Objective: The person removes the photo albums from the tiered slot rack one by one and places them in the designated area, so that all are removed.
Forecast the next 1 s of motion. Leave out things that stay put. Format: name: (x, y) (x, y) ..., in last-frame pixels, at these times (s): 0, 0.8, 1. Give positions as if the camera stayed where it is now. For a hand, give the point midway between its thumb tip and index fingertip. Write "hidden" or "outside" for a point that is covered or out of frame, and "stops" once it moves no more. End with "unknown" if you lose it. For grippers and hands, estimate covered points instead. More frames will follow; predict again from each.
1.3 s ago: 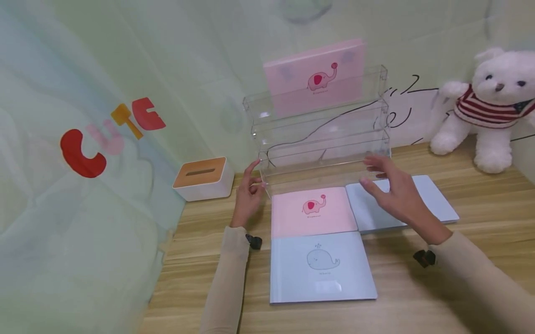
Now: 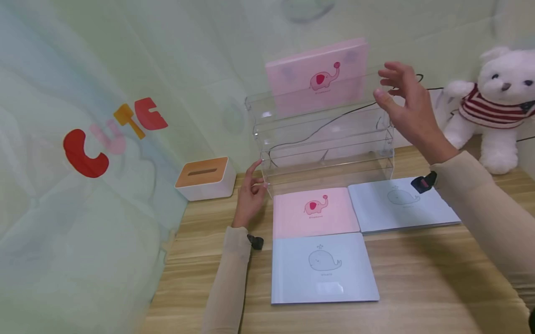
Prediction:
right hand: (367, 80) (364, 47) (362, 44)

